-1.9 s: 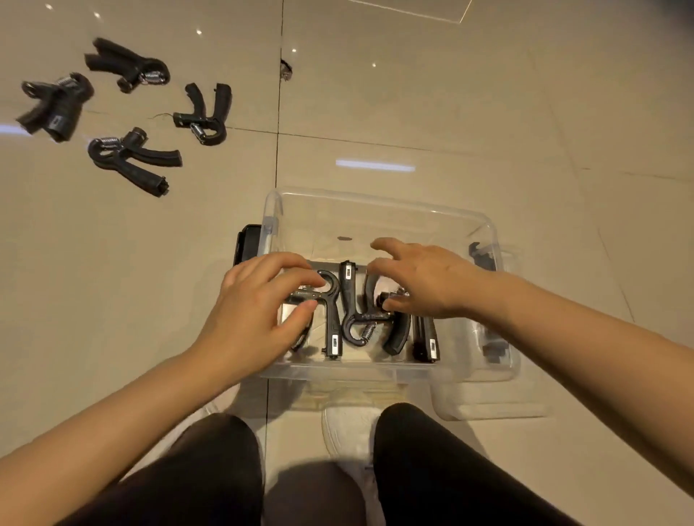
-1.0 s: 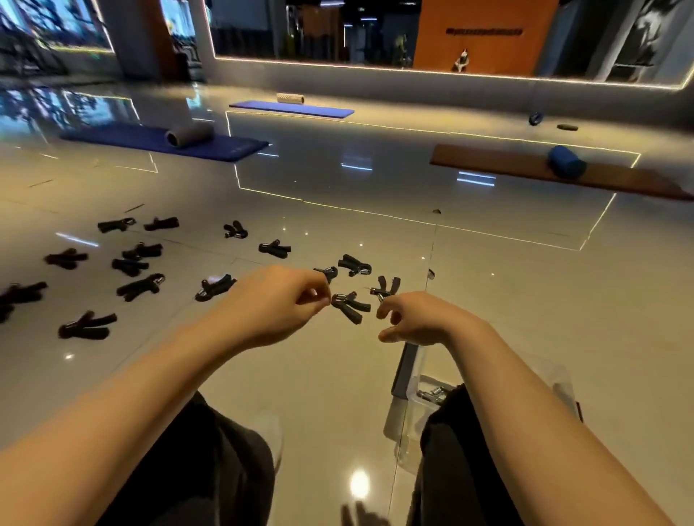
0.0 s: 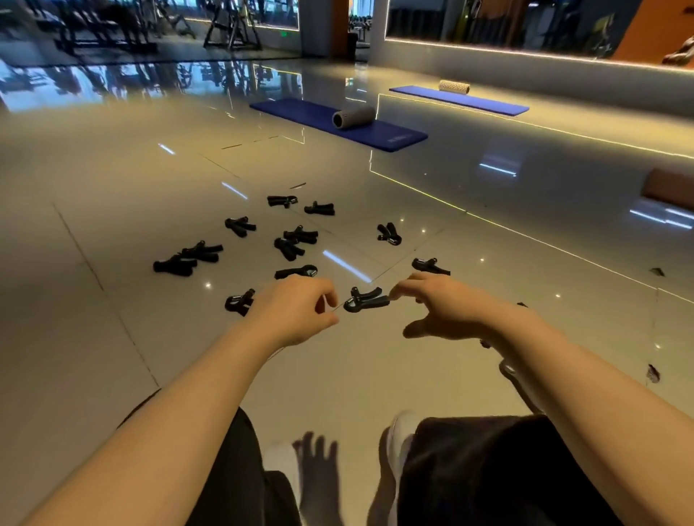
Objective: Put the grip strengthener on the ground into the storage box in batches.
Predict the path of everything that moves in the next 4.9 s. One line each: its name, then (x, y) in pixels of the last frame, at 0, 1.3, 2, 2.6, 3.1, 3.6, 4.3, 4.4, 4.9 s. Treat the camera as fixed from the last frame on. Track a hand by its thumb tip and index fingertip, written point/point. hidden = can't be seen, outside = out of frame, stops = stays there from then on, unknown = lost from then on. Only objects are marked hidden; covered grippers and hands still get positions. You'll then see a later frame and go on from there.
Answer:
black grip strengthener: (240, 303) (240, 303) (258, 325) (263, 334) (262, 340) (306, 327) (301, 331) (301, 331) (287, 321)
black grip strengthener: (365, 300) (365, 300) (347, 316) (343, 337) (353, 344) (353, 318) (344, 318) stops
left hand: (339, 312)/(335, 300) (265, 328)/(259, 307) (278, 351)/(269, 339) (281, 355)/(294, 330) (281, 361)/(292, 339) (317, 324)/(313, 309) (314, 320)/(304, 309) (314, 317)/(304, 308) (310, 314)/(316, 304)
right hand: (398, 329)/(385, 290) (357, 328)/(346, 308) (342, 362)/(324, 331) (354, 326)/(337, 309) (369, 349)/(363, 331) (347, 305)/(351, 306) (332, 318)/(333, 309) stops

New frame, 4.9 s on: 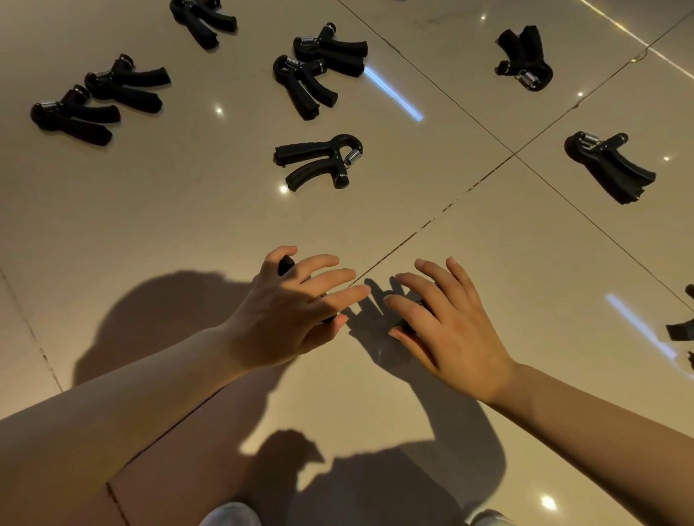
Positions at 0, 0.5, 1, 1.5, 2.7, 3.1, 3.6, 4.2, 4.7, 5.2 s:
black grip strengthener: (295, 282) (301, 288) (390, 376) hidden outside outside outside outside outside outside
black grip strengthener: (412, 314) (426, 313) (581, 441) hidden hidden hidden hidden hidden hidden hidden
left hand: (343, 312)/(361, 284) (350, 322)/(355, 311) (485, 504)/(479, 442) unknown
right hand: (392, 321)/(392, 294) (414, 311)/(419, 297) (567, 462)/(582, 423) unknown

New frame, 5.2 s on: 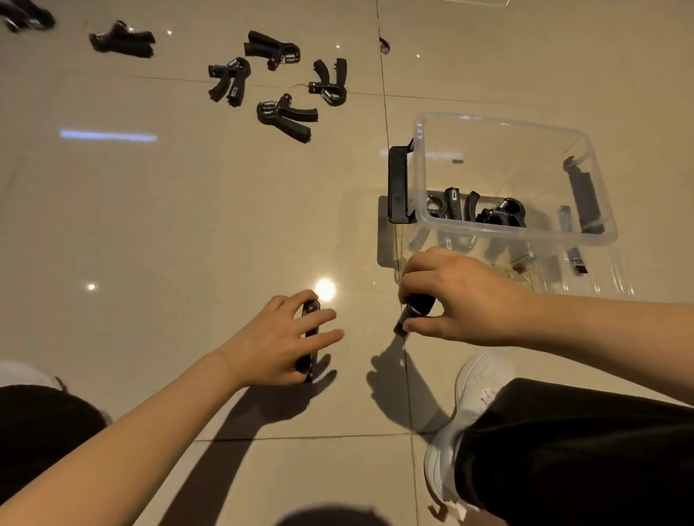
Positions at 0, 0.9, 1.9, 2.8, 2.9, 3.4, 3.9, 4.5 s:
black grip strengthener: (310, 336) outside (522, 138) (475, 171) (474, 170) (477, 169) (477, 169) (485, 164)
black grip strengthener: (414, 310) outside (546, 148) (488, 205) (479, 202) (476, 202) (480, 199) (508, 167)
left hand: (304, 374)/(336, 333) outside (504, 177)/(499, 152) (466, 202)/(458, 186) (467, 202)/(458, 187) (467, 202)/(457, 187) (466, 202)/(456, 188) (474, 193)/(453, 180)
right hand: (398, 322)/(401, 300) outside (521, 134)/(521, 131) (466, 195)/(458, 181) (464, 219)/(447, 201) (469, 230)/(450, 203) (469, 226)/(451, 197) (457, 227)/(445, 203)

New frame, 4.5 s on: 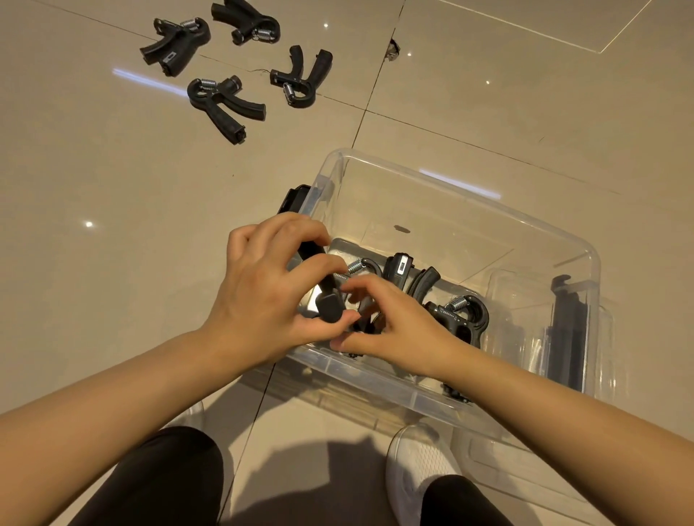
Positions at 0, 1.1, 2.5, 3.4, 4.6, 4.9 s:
black grip strengthener: (323, 284) (364, 298) (333, 301) (347, 292) stops
left hand: (356, 303)/(338, 267) (333, 265)/(334, 233) (331, 326)/(333, 278) (332, 327)/(340, 280) (271, 301)/(334, 196) unknown
right hand: (330, 340)/(336, 292) (362, 240)/(362, 223) (325, 341)/(328, 258) (386, 355)/(401, 263) (593, 435)/(580, 315) unknown

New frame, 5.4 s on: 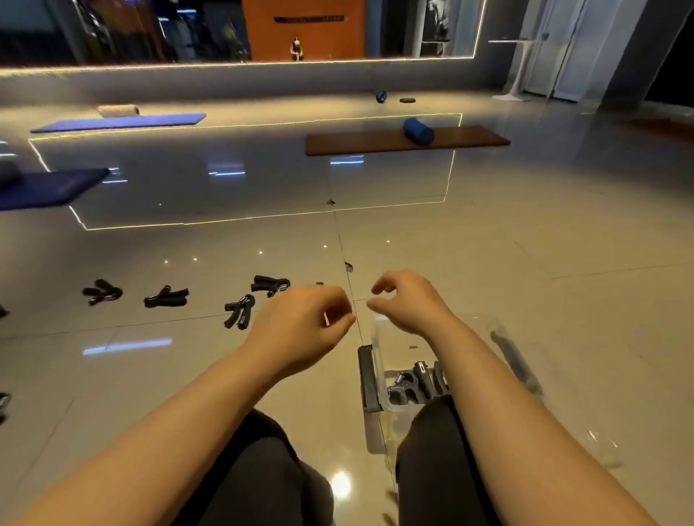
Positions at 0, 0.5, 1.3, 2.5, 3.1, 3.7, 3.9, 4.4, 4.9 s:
black grip strengthener: (280, 330) (280, 330) (280, 330) (279, 350) (276, 376) (273, 379) (273, 379) (261, 347) (250, 348)
black grip strengthener: (312, 298) (312, 298) (312, 298) (333, 316) (310, 352) (319, 358) (321, 360) (327, 363) (302, 351)
left hand: (358, 308)/(354, 307) (200, 327)/(203, 317) (253, 335)/(260, 320) (278, 380)/(284, 349) (266, 398)/(272, 380) (281, 409)/(303, 377) (281, 403)/(302, 377) (270, 353)/(266, 329) (257, 348)/(251, 329)
right hand: (366, 299)/(370, 288) (242, 306)/(244, 292) (308, 336)/(301, 327) (330, 350)/(327, 326) (305, 352)/(302, 348) (333, 346)/(315, 331) (343, 348)/(322, 334) (345, 350)/(326, 334) (307, 345)/(306, 337)

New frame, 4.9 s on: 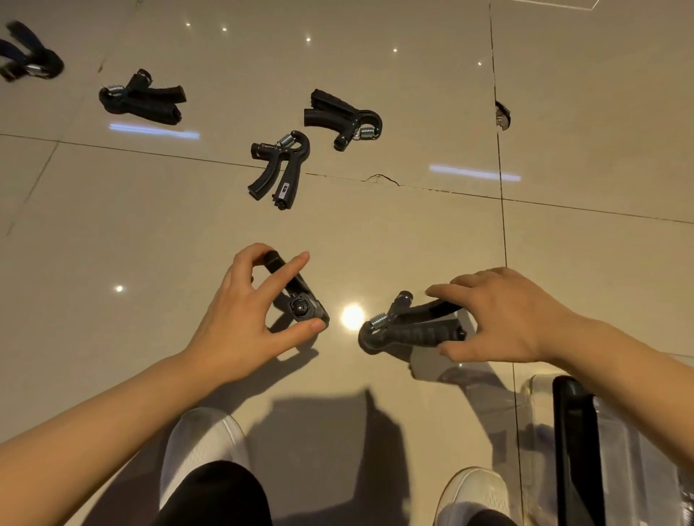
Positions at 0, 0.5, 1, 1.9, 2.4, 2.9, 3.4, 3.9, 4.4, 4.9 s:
black grip strengthener: (297, 293) (304, 292) (300, 296) (313, 288) (332, 384) hidden hidden hidden outside outside
black grip strengthener: (410, 325) (379, 313) (382, 294) (389, 293) (433, 397) hidden hidden hidden outside outside
left hand: (317, 322)/(305, 253) (329, 333)/(320, 263) (328, 342)/(325, 287) (339, 307)/(356, 281) (365, 378)/(368, 354) outside unknown
right hand: (441, 348)/(420, 290) (361, 349)/(376, 281) (360, 321)/(382, 293) (365, 314)/(370, 285) (389, 345)/(394, 320) unknown

